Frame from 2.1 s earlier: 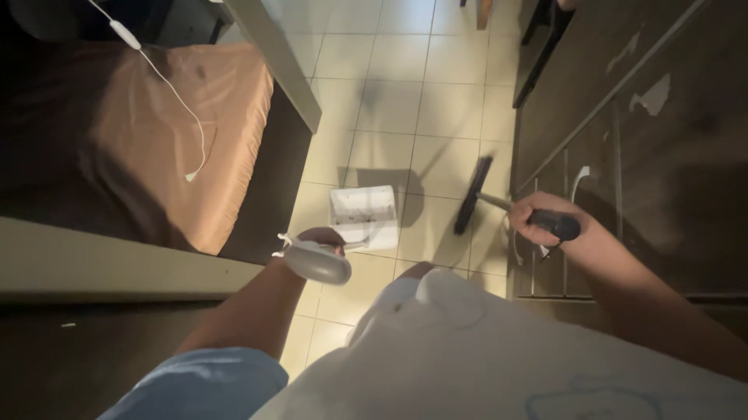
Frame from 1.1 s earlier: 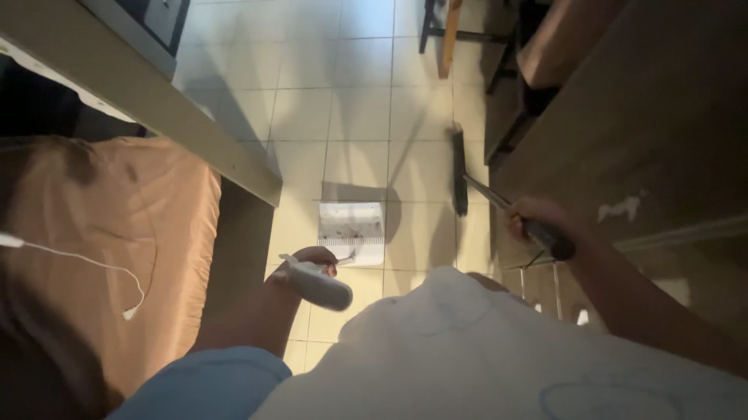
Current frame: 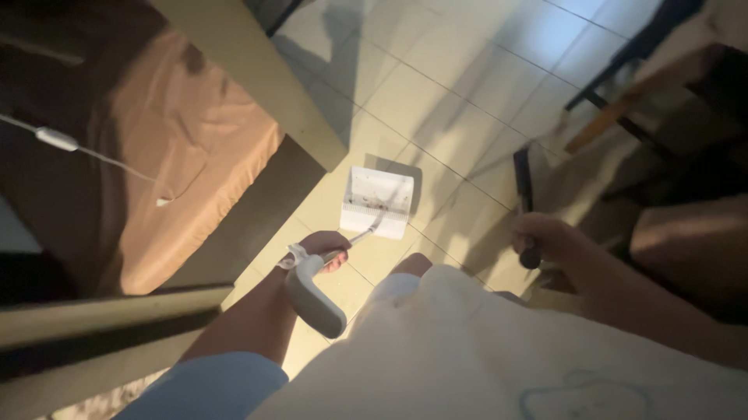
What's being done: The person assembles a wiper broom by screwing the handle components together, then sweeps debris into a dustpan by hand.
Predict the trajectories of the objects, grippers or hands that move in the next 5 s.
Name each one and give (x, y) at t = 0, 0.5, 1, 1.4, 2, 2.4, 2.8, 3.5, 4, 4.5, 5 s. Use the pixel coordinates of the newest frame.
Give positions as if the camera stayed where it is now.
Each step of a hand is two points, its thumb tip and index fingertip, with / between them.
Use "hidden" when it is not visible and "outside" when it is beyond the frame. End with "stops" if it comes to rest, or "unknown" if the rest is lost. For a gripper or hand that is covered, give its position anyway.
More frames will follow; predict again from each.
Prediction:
white long-handled dustpan: (376, 204) (355, 202) (341, 182) (346, 164) (381, 188) (392, 229) (384, 265) (378, 340) (397, 341) (390, 327) (394, 327)
black broom: (525, 198) (469, 137) (500, 83) (478, 61) (442, 70) (418, 98) (399, 130) (343, 223) (303, 220) (299, 229) (296, 233)
left hand: (345, 243)/(341, 247) (335, 231)/(334, 235) (327, 216)/(331, 216) (326, 196)/(326, 199) (382, 226)/(384, 231) (396, 262)/(398, 267) (398, 302)/(400, 308) (394, 376)/(398, 382) (399, 377)/(403, 382) (419, 368)/(425, 371) (419, 385)/(424, 385)
right hand: (522, 222)/(522, 237) (523, 158)/(519, 164) (512, 89)/(518, 90) (499, 60)/(498, 73) (460, 85)/(466, 79) (439, 95)/(440, 91) (416, 141)/(416, 135) (368, 211)/(366, 204) (332, 201)/(333, 198) (320, 207)/(320, 204) (314, 212)/(312, 208)

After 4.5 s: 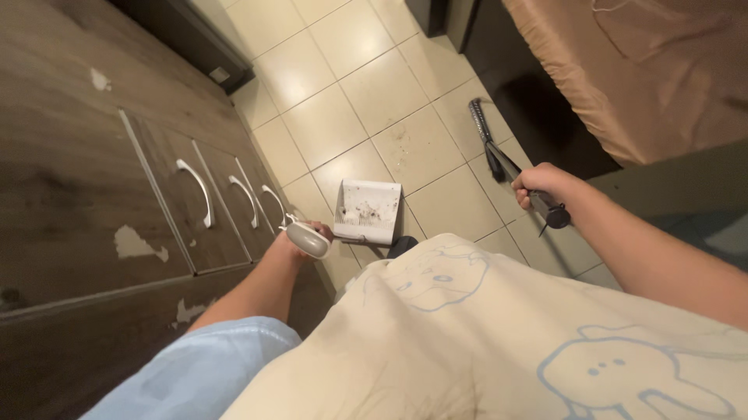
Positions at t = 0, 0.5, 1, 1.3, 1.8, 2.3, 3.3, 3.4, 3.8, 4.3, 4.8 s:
white long-handled dustpan: (367, 213) (366, 214) (366, 214) (365, 217) (363, 222) (356, 230) (368, 228) (368, 232) (372, 250) (372, 255) (361, 276)
black broom: (498, 155) (494, 150) (469, 168) (426, 208) (443, 171) (432, 141) (436, 193) (455, 179) (468, 180) (423, 254) (442, 197)
left hand: (325, 227)/(321, 231) (312, 220)/(310, 224) (310, 207)/(309, 211) (312, 207)/(312, 210) (309, 217)/(314, 221) (304, 238)/(312, 240) (317, 225)/(324, 227) (316, 232)/(322, 234) (312, 262)/(322, 267) (318, 262)/(321, 271) (312, 292)/(315, 299)
right hand: (513, 185)/(517, 187) (511, 177)/(515, 177) (508, 216)/(510, 223) (500, 250)/(494, 249) (527, 213)/(524, 207) (476, 173)/(482, 180) (555, 237)/(540, 228) (555, 222)/(547, 211) (544, 211)/(541, 210) (547, 278)/(523, 257) (512, 224)/(514, 224)

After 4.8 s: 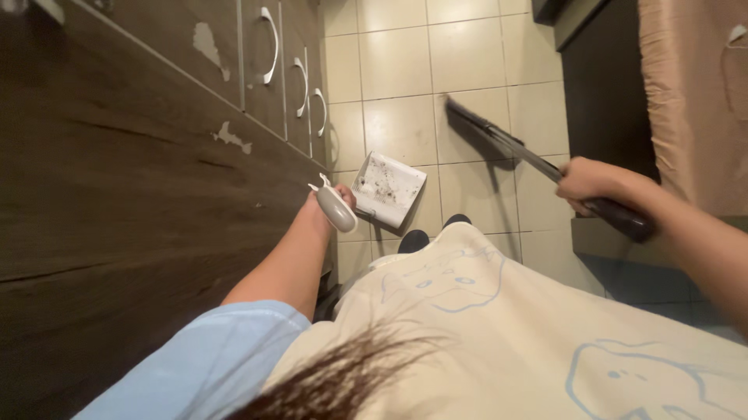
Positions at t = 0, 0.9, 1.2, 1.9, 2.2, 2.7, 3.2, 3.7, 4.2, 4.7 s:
white long-handled dustpan: (387, 191) (384, 195) (371, 204) (362, 210) (363, 211) (351, 218) (361, 214) (369, 212) (366, 214) (364, 219)
black broom: (506, 141) (445, 178) (468, 139) (407, 183) (405, 189) (412, 114) (397, 139) (417, 172) (421, 113) (411, 191)
left hand: (335, 186)/(336, 192) (325, 185)/(333, 194) (312, 204)/(323, 212) (314, 204)/(319, 201) (318, 193)/(321, 190) (301, 232)/(309, 230) (305, 246)/(309, 240) (320, 215)/(323, 207) (311, 232)/(316, 232) (307, 235)/(320, 240)
right hand: (563, 192)/(563, 195) (545, 243)/(536, 222) (529, 180)/(529, 180) (506, 220)/(491, 209) (517, 236)/(498, 209) (468, 147)/(472, 148) (482, 160)/(478, 158) (538, 175)/(504, 158) (498, 135)/(493, 134) (531, 177)/(491, 167)

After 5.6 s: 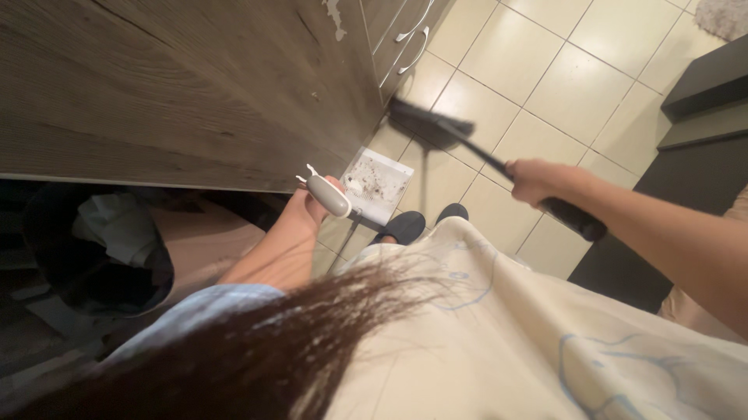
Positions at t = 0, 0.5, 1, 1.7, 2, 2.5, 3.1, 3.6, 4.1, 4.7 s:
white long-handled dustpan: (374, 187) (375, 193) (373, 207) (362, 249) (361, 250) (371, 249) (375, 249) (382, 240) (380, 243) (415, 243)
black broom: (456, 134) (449, 184) (523, 185) (473, 278) (415, 303) (455, 293) (543, 259) (478, 236) (452, 294) (584, 298)
left hand: (315, 177)/(321, 186) (318, 178)/(325, 188) (298, 215)/(303, 224) (308, 235)/(308, 245) (322, 224)/(321, 233) (335, 224)/(337, 233) (318, 230)/(316, 242) (313, 225)/(312, 238) (321, 222)/(321, 237) (351, 217)/(352, 233)
right hand: (529, 193)/(514, 181) (565, 252)/(536, 215) (603, 280)/(595, 254) (509, 350)/(509, 330) (484, 399)/(475, 358) (529, 415)/(537, 372) (564, 321)/(566, 329) (539, 321)/(532, 311) (541, 404)/(534, 363) (607, 392)/(614, 395)

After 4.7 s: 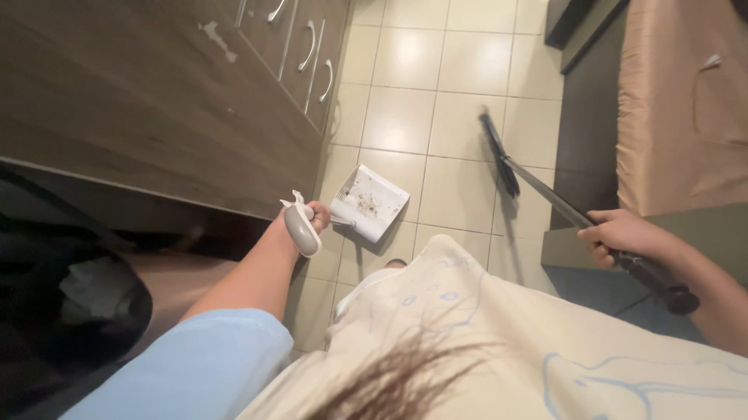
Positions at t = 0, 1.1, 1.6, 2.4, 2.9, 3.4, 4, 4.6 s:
white long-handled dustpan: (368, 203) (409, 96) (411, 55) (431, 17) outside outside outside outside
black broom: (515, 167) (556, 122) (552, 75) (581, 19) outside outside outside outside
left hand: (303, 202)/(307, 213) (352, 73)/(355, 83) (359, 20)/(361, 30) outside outside outside outside outside
right hand: (579, 235)/(586, 235) (583, 169)/(589, 171) (579, 127)/(584, 129) (592, 39)/(599, 38) (566, 0)/outside outside outside outside

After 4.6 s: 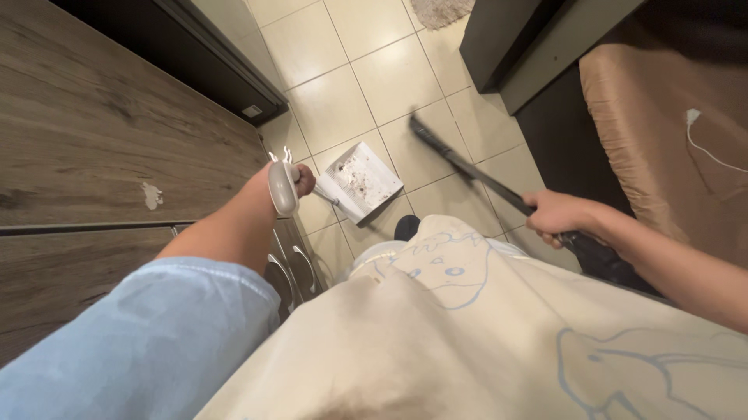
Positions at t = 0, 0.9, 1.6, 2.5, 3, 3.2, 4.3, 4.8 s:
white long-handled dustpan: (359, 183) (360, 187) (358, 185) (352, 192) (352, 192) (353, 192) (339, 202) (339, 200)
black broom: (464, 166) (474, 161) (432, 168) (404, 191) (443, 132) (433, 147) (429, 120) (385, 175)
left hand: (304, 169)/(309, 176) (303, 171)/(308, 177) (300, 170)/(305, 176) (296, 173)/(300, 177) (295, 176)/(299, 181) (296, 177)/(300, 180) (274, 196)/(274, 196) (270, 194)/(276, 184)
right hand: (532, 225)/(518, 218) (532, 219)/(522, 209) (540, 236)/(525, 207) (503, 231)/(486, 223) (506, 178)/(500, 176) (500, 194)/(490, 189) (481, 157)/(475, 156) (490, 201)/(461, 189)

